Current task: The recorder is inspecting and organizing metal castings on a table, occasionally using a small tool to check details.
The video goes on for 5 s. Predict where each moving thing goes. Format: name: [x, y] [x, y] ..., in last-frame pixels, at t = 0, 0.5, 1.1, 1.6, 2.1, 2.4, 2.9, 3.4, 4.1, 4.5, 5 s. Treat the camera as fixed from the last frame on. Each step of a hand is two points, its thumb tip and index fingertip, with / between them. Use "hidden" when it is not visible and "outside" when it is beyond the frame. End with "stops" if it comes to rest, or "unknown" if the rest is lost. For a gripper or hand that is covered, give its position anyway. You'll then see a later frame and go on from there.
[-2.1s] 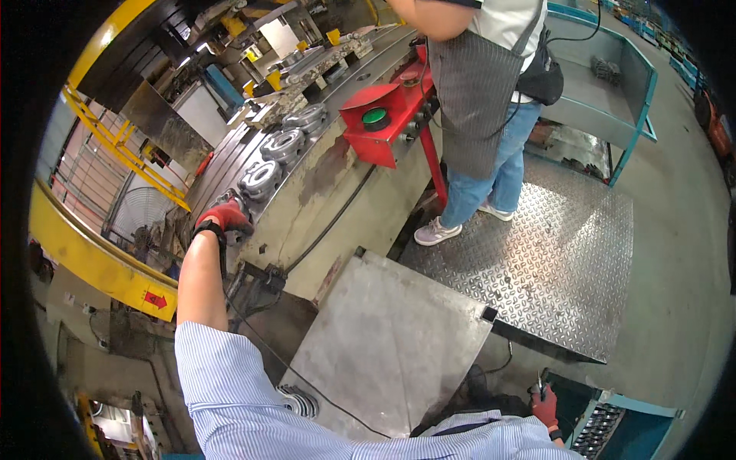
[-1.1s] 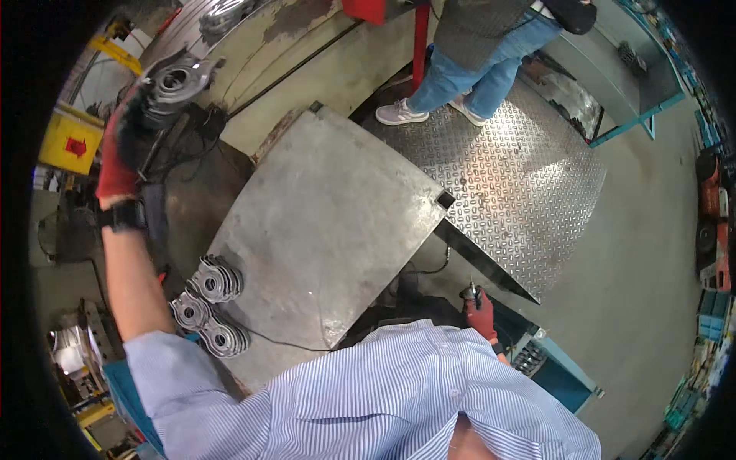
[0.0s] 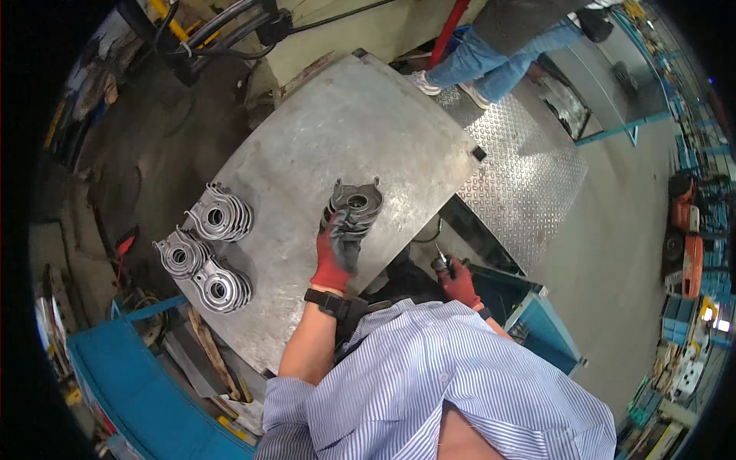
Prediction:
small pen-shaped rotary tool: [445, 263] [453, 306] [452, 275] [452, 260] [451, 273] [437, 285] [390, 306] [374, 298] stops
silver ring-shaped metal casting: [358, 201] [357, 214] [346, 240] [362, 205] [365, 199] [350, 220] [344, 273] stops
left hand: [342, 212]/[348, 199] [342, 225]/[348, 214] [336, 254]/[314, 254] [355, 223]/[335, 230] [353, 203]/[339, 202] [336, 230]/[325, 239] [329, 287]/[317, 294] [332, 274]/[321, 268] [332, 272]/[321, 264] [337, 273]/[325, 264] [338, 274]/[318, 270]
right hand: [442, 269]/[446, 259] [444, 308]/[449, 303] [446, 284]/[452, 272] [452, 266]/[455, 254] [447, 282]/[454, 268] [435, 296]/[441, 279] [387, 316]/[389, 297] [375, 312]/[378, 292] [372, 311]/[380, 298] [372, 310]/[378, 294] [373, 308]/[378, 292]

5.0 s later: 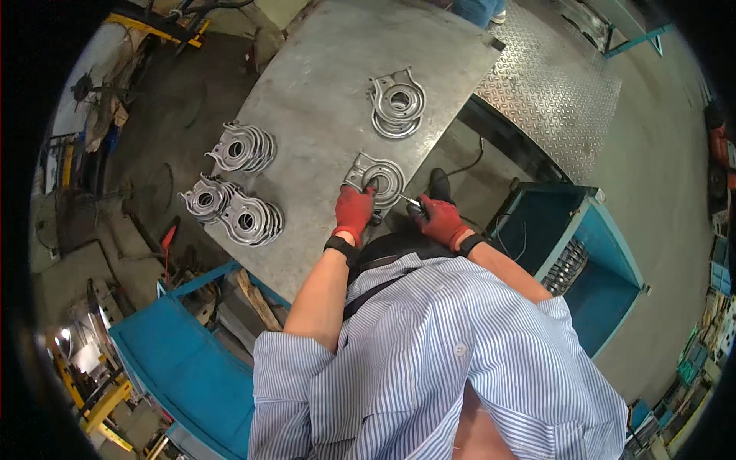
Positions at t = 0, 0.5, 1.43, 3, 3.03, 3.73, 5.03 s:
small pen-shaped rotary tool: [415, 205] [417, 205] [434, 196] [455, 187] [451, 188] [411, 203] [415, 206]
silver ring-shaped metal casting: [378, 182] [380, 182] [264, 264] [236, 249] stops
silver ring-shaped metal casting: [399, 100] [399, 100] [399, 100] [370, 150] [368, 158] [371, 184] [374, 180]
left hand: [373, 186]/[352, 188] [373, 186]/[351, 190] [265, 266]/[253, 272] [355, 158]/[345, 167] [353, 168]/[344, 177] [369, 189]/[346, 190] [372, 186]/[344, 188]
right hand: [416, 217]/[419, 200] [418, 216]/[423, 198] [437, 210]/[438, 189] [456, 201]/[460, 181] [452, 202]/[456, 182] [415, 216]/[415, 198] [415, 215]/[418, 201]

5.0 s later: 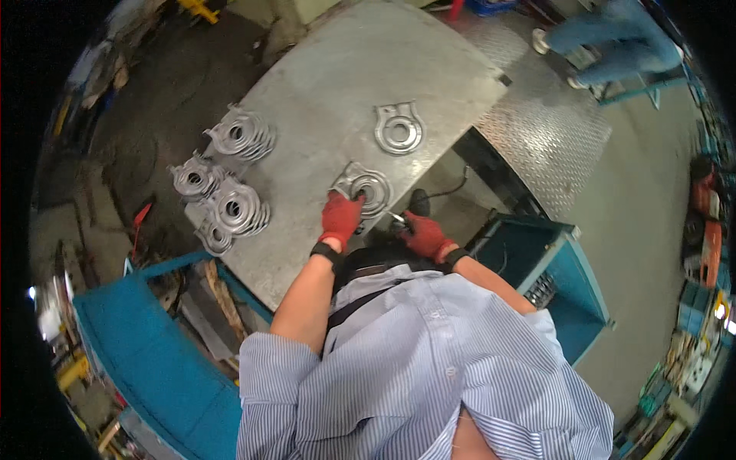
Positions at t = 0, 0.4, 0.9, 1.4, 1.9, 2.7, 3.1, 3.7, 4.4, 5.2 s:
small pen-shaped rotary tool: [401, 221] [420, 211] [423, 214] [433, 217] [445, 207] [426, 208] [418, 210] stops
silver ring-shaped metal casting: [366, 190] [351, 223] [214, 257] [212, 241] stops
silver ring-shaped metal casting: [398, 131] [398, 131] [398, 131] [398, 131] [398, 131] [393, 175] [390, 179] stops
left hand: [363, 196]/[335, 193] [347, 228]/[325, 224] [213, 259]/[201, 258] [207, 261]/[201, 256] [231, 216]/[221, 213] [388, 180]/[369, 189] [387, 184]/[367, 176] stops
right hand: [401, 230]/[405, 216] [415, 224]/[423, 201] [421, 225]/[426, 207] [426, 226]/[434, 207] [439, 216]/[449, 198] [426, 221]/[430, 202] [418, 222]/[424, 209] stops

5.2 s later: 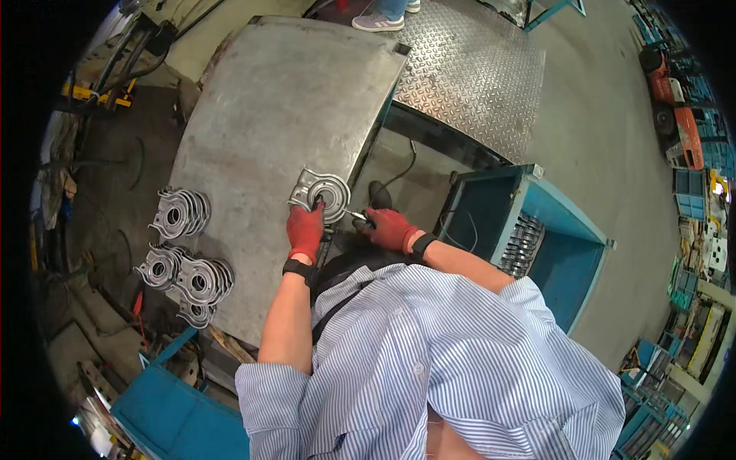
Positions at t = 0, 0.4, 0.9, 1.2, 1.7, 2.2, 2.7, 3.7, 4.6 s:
small pen-shaped rotary tool: [362, 219] [361, 216] [366, 217] [388, 195] [381, 194] [369, 189] [306, 194] [336, 170] hidden
silver ring-shaped metal casting: [324, 197] [323, 198] [332, 196] [335, 210] [236, 325] [195, 289] [183, 310] stops
left hand: [322, 204]/[304, 204] [322, 204]/[304, 203] [327, 204]/[306, 205] [328, 220]/[311, 219] [236, 333]/[229, 330] [197, 305]/[192, 312] [187, 329]/[181, 340] outside [272, 268]/[238, 205]
right hand: [364, 229]/[369, 216] [363, 231]/[367, 214] [367, 229]/[369, 210] [379, 208]/[382, 192] [378, 205]/[377, 193] [363, 201]/[364, 189] [301, 201]/[308, 203] [337, 181]/[337, 181] [408, 228]/[409, 203]

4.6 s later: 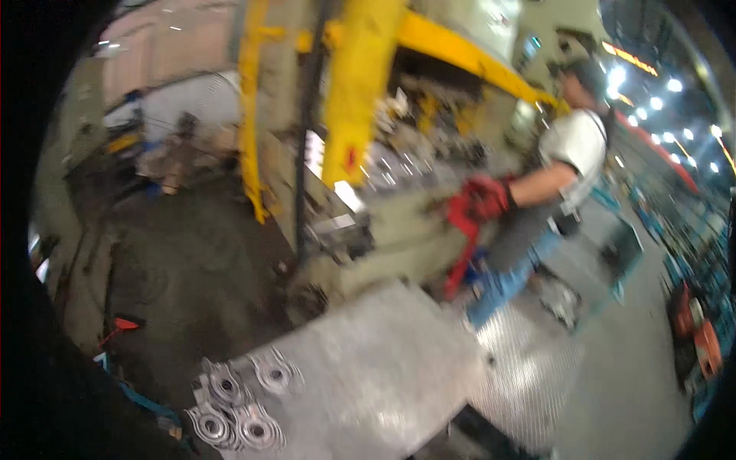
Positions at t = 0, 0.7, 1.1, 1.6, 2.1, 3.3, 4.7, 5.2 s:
small pen-shaped rotary tool: hidden [490, 429] [510, 421] [509, 432] [510, 439] [513, 427] outside [446, 449]
silver ring-shaped metal casting: hidden hidden [365, 167] [352, 168] [354, 174] [390, 191] [385, 408] [385, 407]
silver ring-shaped metal casting: hidden hidden hidden hidden hidden [385, 198] [394, 413] [394, 413]
left hand: outside/[402, 429] [436, 213]/[412, 166] [368, 171]/[364, 152] [359, 176]/[361, 154] [359, 181]/[362, 167] [390, 210]/[390, 184] [374, 409]/[357, 406] [374, 409]/[364, 405]
right hand: outside [483, 432]/[483, 428] [504, 423]/[508, 421] [505, 433]/[508, 430] [506, 440]/[510, 434] [509, 426]/[509, 426] outside [444, 459]/[447, 448]

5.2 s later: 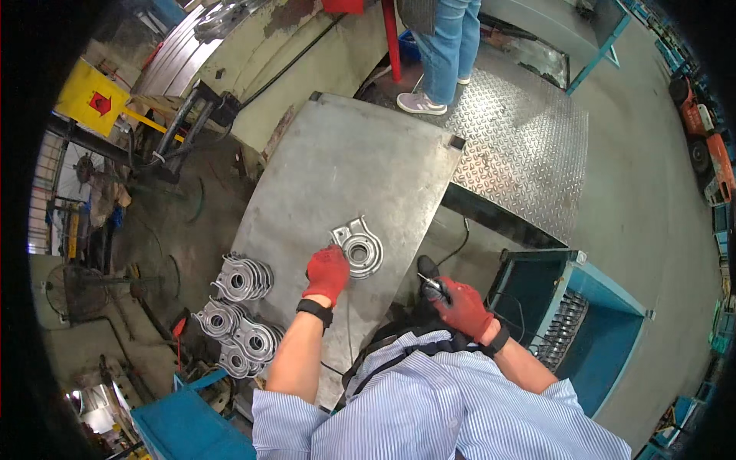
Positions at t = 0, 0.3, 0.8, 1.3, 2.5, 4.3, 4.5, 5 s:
small pen-shaped rotary tool: [435, 286] [419, 301] [400, 326] [391, 324] [391, 324] [426, 310] [421, 304] [435, 299]
silver ring-shaped metal casting: [358, 250] [341, 282] [355, 309] [357, 307] [354, 305] [252, 379] [239, 362] [245, 346]
left hand: [346, 258]/[336, 258] [331, 297]/[326, 303] [347, 320]/[340, 330] [353, 313]/[336, 316] [351, 313]/[337, 312] [246, 391]/[242, 390] [231, 374]/[227, 374] [236, 354]/[239, 358]
right hand: [435, 301]/[437, 284] [420, 315]/[423, 301] [406, 336]/[404, 318] [396, 334]/[398, 320] [395, 334]/[398, 323] [420, 318]/[421, 307] [418, 315]/[418, 303] [429, 309]/[431, 296]

